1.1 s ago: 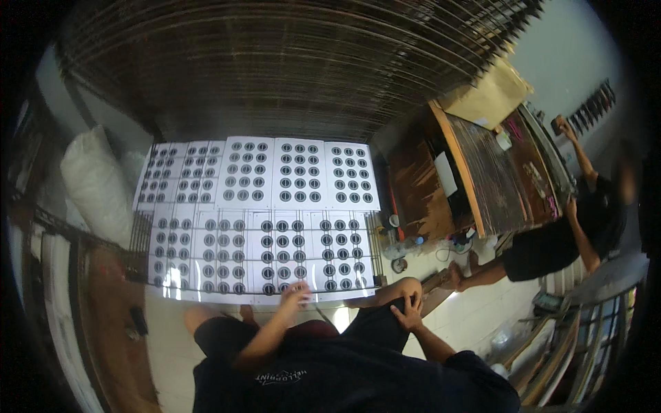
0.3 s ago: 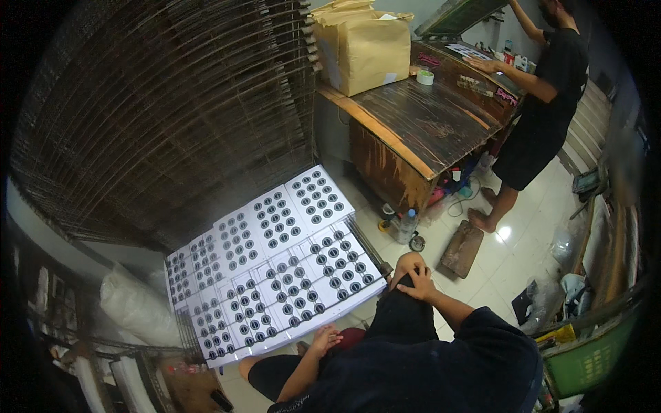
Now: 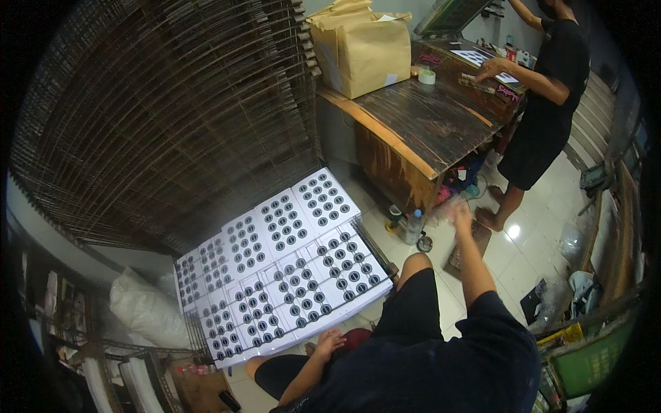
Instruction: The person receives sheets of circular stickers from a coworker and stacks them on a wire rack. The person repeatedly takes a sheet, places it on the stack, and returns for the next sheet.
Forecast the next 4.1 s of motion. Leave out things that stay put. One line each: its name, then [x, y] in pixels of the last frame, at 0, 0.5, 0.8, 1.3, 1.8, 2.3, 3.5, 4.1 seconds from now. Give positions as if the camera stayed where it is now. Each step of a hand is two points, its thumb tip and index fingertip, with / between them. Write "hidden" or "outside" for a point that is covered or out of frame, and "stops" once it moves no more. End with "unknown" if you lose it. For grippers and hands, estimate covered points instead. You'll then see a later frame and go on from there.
white sheet of round black stickers: [483, 65] [483, 65] [448, 113] [438, 119] [281, 256] [231, 269] [213, 265] [214, 265]
left hand: [338, 330]/[338, 329] [337, 332]/[336, 330] [335, 333]/[335, 331] [335, 330]/[336, 329] [342, 291]/[334, 280] [288, 296]/[282, 291] [221, 289]/[219, 291] [225, 289]/[221, 290]
right hand: [456, 205]/[455, 203] [512, 128]/[495, 135] [495, 118]/[484, 130] [463, 139]/[465, 130] [361, 265]/[374, 243] [361, 299]/[354, 280] [445, 289]/[434, 272] [434, 289]/[432, 269]

